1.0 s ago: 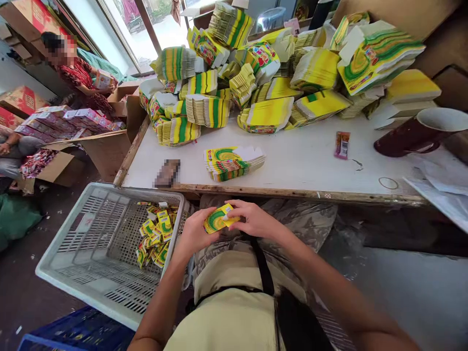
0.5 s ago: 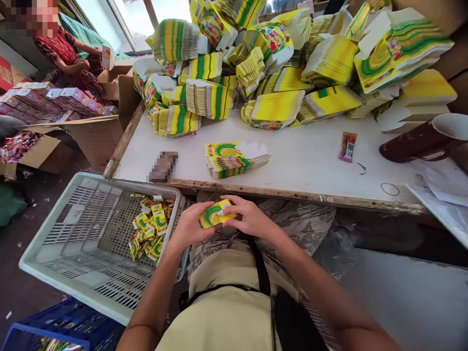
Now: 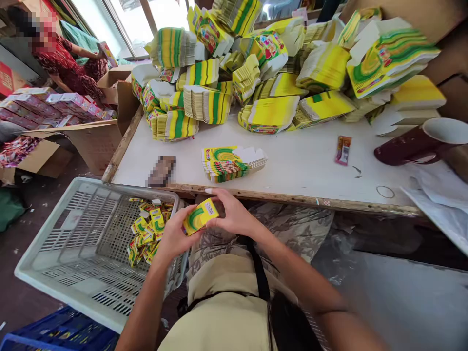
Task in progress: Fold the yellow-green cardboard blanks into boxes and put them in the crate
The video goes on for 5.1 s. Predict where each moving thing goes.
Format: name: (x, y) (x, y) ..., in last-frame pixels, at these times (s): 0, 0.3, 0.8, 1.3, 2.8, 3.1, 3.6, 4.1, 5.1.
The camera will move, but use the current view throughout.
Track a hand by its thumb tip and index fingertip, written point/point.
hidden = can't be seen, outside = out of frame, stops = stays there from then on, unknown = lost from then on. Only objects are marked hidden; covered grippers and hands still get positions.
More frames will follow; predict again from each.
yellow-green cardboard box: (200, 215) (156, 217) hidden hidden hidden hidden hidden hidden hidden
yellow-green cardboard box: (228, 156) (224, 156) (200, 191) (193, 200) (220, 215) (216, 213) (210, 209) (149, 214) hidden
yellow-green cardboard box: hidden hidden (229, 156) (229, 156) (229, 156) (229, 156) (229, 156) (223, 157) (215, 171)
left hand: (199, 228)/(195, 207) (163, 224)/(146, 205) (202, 204)/(203, 182) unknown
right hand: (208, 217)/(209, 190) (234, 162)/(233, 150) (217, 194)/(220, 182) (210, 214)/(208, 207) (224, 219)/(212, 208) (227, 218)/(218, 209) (219, 211)/(222, 182) (236, 165)/(231, 153) (227, 184)/(231, 171)

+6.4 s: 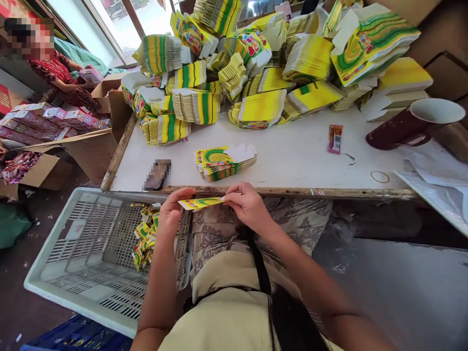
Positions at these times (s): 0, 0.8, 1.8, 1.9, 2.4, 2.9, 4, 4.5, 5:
yellow-green cardboard box: (202, 203) (218, 209) (212, 211) (212, 211) (214, 211) (184, 210) hidden hidden hidden
yellow-green cardboard box: (221, 156) (221, 156) (221, 156) (221, 156) (221, 156) (221, 156) (192, 199) (202, 203) (213, 206)
left hand: (180, 208)/(190, 192) (220, 222)/(209, 197) (211, 224)/(211, 202) (211, 223)/(211, 200) (214, 222)/(210, 191) (189, 220)/(182, 199) (183, 194)/(197, 190) (198, 214)/(200, 198) (219, 222)/(210, 204)
right hand: (225, 200)/(221, 205) (218, 205)/(207, 205) (215, 223)/(207, 198) (214, 223)/(208, 195) (219, 221)/(211, 216) (212, 207)/(210, 187) (203, 220)/(210, 208) (220, 207)/(221, 212) (221, 210)/(222, 186)

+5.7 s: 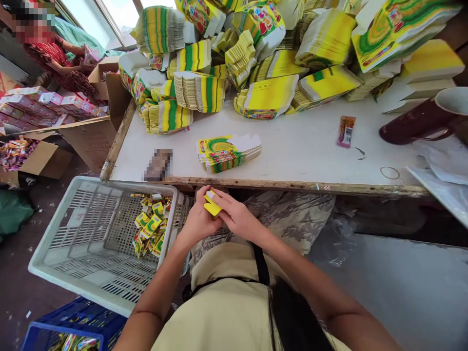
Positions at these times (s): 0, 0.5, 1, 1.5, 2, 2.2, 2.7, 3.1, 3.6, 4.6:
yellow-green cardboard box: (212, 204) (215, 202) (218, 205) (222, 200) (150, 214) hidden hidden hidden hidden hidden
yellow-green cardboard box: (223, 145) (223, 145) (223, 145) (223, 145) (220, 148) (219, 148) (187, 190) (190, 192) (200, 189) (234, 208)
left hand: (218, 216)/(211, 189) (213, 216)/(212, 195) (216, 219)/(217, 196) (219, 216)/(218, 193) (151, 220)/(137, 206) (186, 218)/(182, 201) (191, 186)/(203, 176) (180, 200)/(194, 187) (193, 198)/(199, 183) (238, 228)/(229, 193)
right hand: (218, 210)/(207, 193) (225, 206)/(214, 204) (228, 210)/(218, 208) (222, 210)/(219, 180) (228, 151)/(231, 145) (225, 152)/(233, 147) (206, 201)/(214, 196) (202, 215)/(204, 203) (212, 201)/(213, 199) unknown

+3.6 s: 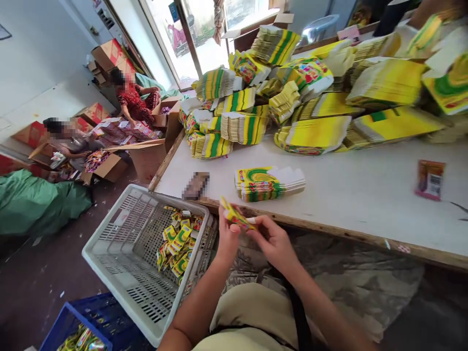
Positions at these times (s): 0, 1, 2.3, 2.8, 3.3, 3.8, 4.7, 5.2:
yellow-green cardboard box: (238, 215) (273, 243) (253, 232) hidden hidden hidden hidden hidden
yellow-green cardboard box: (263, 176) (263, 176) (263, 176) (257, 176) (260, 175) (261, 187) (234, 230) (267, 223)
left hand: (231, 223)/(236, 208) (275, 267)/(266, 225) (251, 247)/(250, 223) (205, 274)/(213, 238) unknown

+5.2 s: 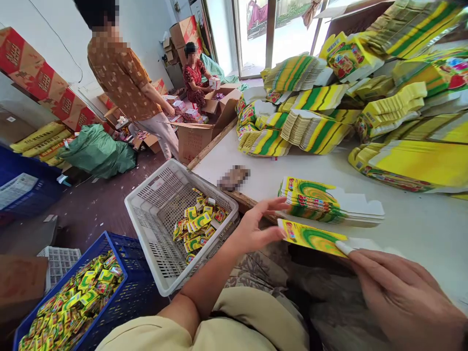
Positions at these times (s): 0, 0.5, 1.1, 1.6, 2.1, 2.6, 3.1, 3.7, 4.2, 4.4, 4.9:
yellow-green cardboard box: (314, 239) (318, 267) (307, 256) (299, 250) (300, 251) (210, 213) hidden hidden hidden hidden hidden
yellow-green cardboard box: (322, 195) (322, 195) (322, 195) (322, 195) (322, 195) (311, 192) (312, 188) (270, 221) (301, 235) (304, 239) (301, 252)
left hand: (299, 242)/(296, 205) (318, 289)/(324, 241) (305, 279)/(312, 239) (302, 273)/(294, 237) (300, 269)/(297, 240) (217, 220)/(210, 201) (279, 251)/(277, 225) (261, 199)/(267, 209) (290, 221)/(292, 221) (291, 222)/(292, 226) (289, 280)/(295, 242)
right hand: (348, 259)/(335, 254) (320, 253)/(318, 229) (304, 260)/(311, 231) (304, 261)/(297, 239) (300, 260)/(296, 249) (326, 201)/(327, 194) (322, 198)/(333, 195) (271, 249)/(275, 232) (299, 252)/(297, 248) (307, 255)/(302, 257) (303, 269)/(295, 261)

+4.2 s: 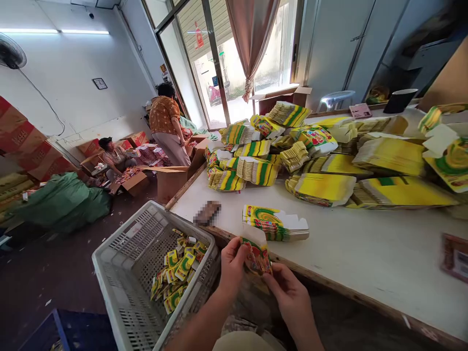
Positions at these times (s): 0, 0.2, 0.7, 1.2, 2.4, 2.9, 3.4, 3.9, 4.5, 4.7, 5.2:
yellow-green cardboard box: (256, 255) (259, 258) (260, 272) (277, 282) (267, 283) (259, 273) (260, 278) (263, 279) (191, 244) hidden hidden
yellow-green cardboard box: (269, 217) (269, 217) (269, 217) (269, 217) (269, 217) (269, 217) (269, 217) (269, 217) (269, 215) (265, 215) (232, 244)
left hand: (247, 245)/(252, 245) (248, 245)/(253, 251) (260, 307)/(260, 266) (275, 314)/(272, 263) (259, 304)/(260, 271) (260, 296)/(260, 263) (261, 303)/(261, 267) (259, 301)/(261, 268) (192, 258)/(187, 236) (203, 267)/(202, 248) (225, 235)/(244, 234)
right hand: (260, 273)/(261, 271) (267, 275)/(266, 279) (267, 291)/(258, 283) unknown

